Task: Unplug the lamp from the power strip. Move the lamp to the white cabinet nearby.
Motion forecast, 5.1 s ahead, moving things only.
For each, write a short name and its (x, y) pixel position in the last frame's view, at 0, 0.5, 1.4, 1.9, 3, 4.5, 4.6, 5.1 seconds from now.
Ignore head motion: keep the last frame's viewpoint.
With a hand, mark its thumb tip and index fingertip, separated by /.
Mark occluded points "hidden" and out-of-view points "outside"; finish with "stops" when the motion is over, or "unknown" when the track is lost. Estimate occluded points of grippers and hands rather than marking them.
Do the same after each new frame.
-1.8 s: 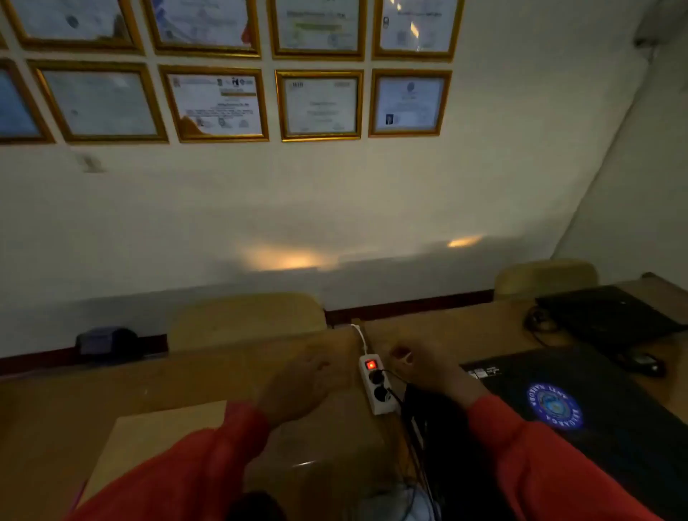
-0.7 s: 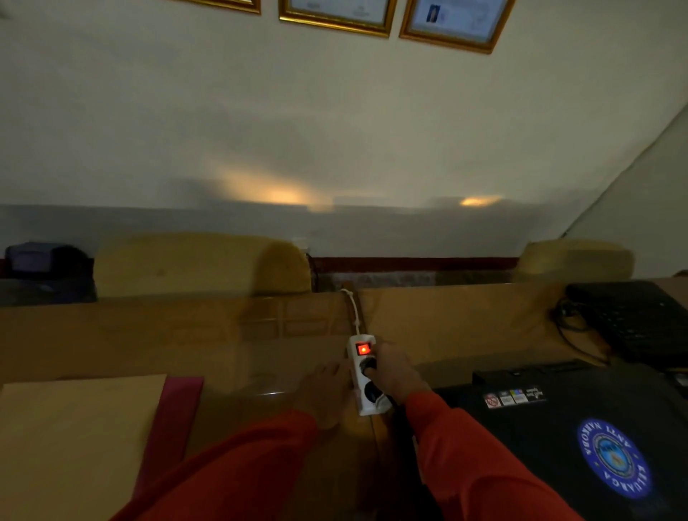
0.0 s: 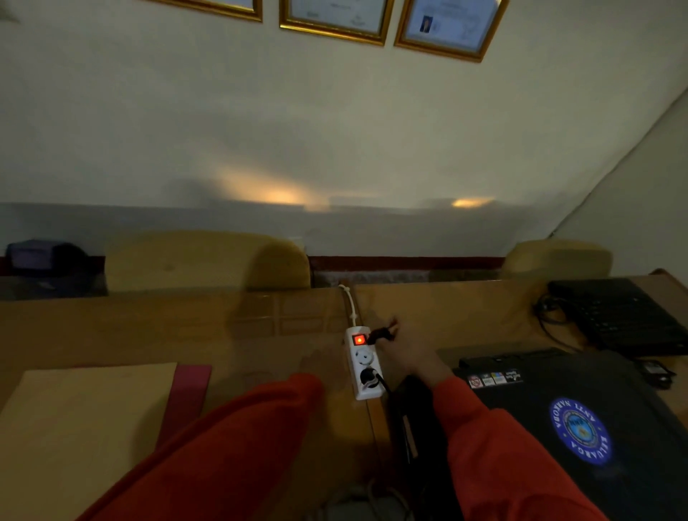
black two-pin lamp plug with cord: (380, 335) (389, 354) outside outside hidden hidden hidden hidden
left hand: (350, 365)/(347, 349) (338, 383)/(342, 349) outside outside unknown
right hand: (379, 340)/(382, 336) (405, 353)/(403, 350) outside outside unknown

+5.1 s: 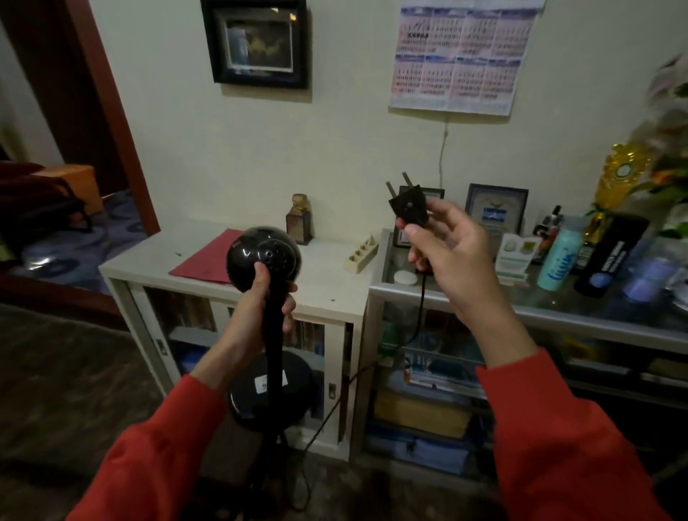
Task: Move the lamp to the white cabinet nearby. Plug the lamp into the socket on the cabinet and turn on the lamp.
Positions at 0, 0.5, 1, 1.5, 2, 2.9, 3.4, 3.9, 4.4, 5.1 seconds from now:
black desk lamp: (272, 328) (290, 237) (298, 227) (300, 228) (300, 232) stops
black two-pin lamp plug with cord: (410, 205) (367, 136) (355, 143) (356, 178) (356, 200) (360, 247) (354, 256) stops
left hand: (263, 261)/(302, 290) (285, 184)/(309, 208) (294, 192)/(312, 209) (297, 199)/(314, 214) (300, 248)/(302, 245) (345, 272)/(344, 260) (345, 272)/(344, 261) (345, 272)/(344, 261) (322, 272)/(328, 274) (295, 273)/(295, 262)
right hand: (408, 228)/(416, 200) (367, 151)/(370, 135) (356, 153)/(357, 142) (359, 185)/(357, 171) (358, 205)/(359, 195) (355, 245)/(358, 245) (350, 253)/(356, 256) (352, 257)/(358, 258) (326, 265)/(326, 263) (306, 298)/(307, 299)

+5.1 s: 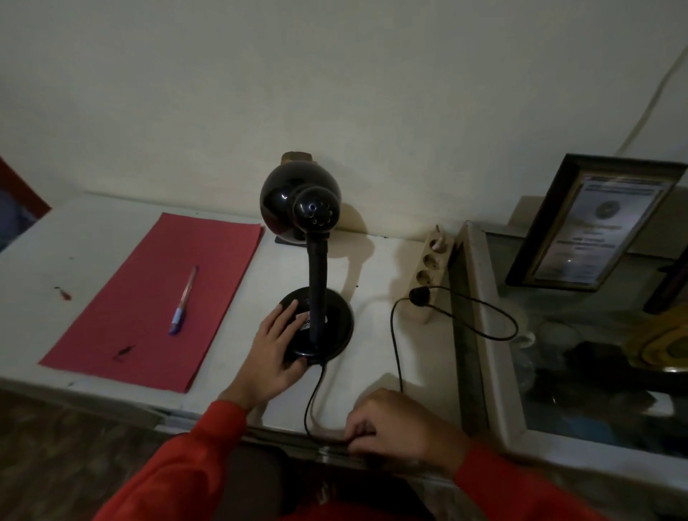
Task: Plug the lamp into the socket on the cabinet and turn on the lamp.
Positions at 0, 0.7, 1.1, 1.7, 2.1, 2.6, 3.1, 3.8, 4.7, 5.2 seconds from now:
black desk lamp: (316, 263) (339, 253) (341, 248) (336, 231) (343, 211) (349, 201) stops
left hand: (310, 356)/(305, 314) (351, 342)/(331, 309) (334, 323)/(326, 291) (337, 306)/(327, 276) (347, 288)/(335, 258) (358, 277)/(342, 251) (360, 273)/(340, 248) (354, 280)/(336, 253) (354, 275)/(336, 247) (357, 274)/(339, 248)
right hand: (347, 447)/(347, 438) (422, 358)/(404, 339) (361, 310)/(365, 280) (355, 261)/(358, 250) (364, 236)/(363, 227) (370, 224)/(370, 221) (374, 257)/(377, 222) (377, 258)/(367, 242) (369, 272)/(368, 243) (369, 276)/(368, 243)

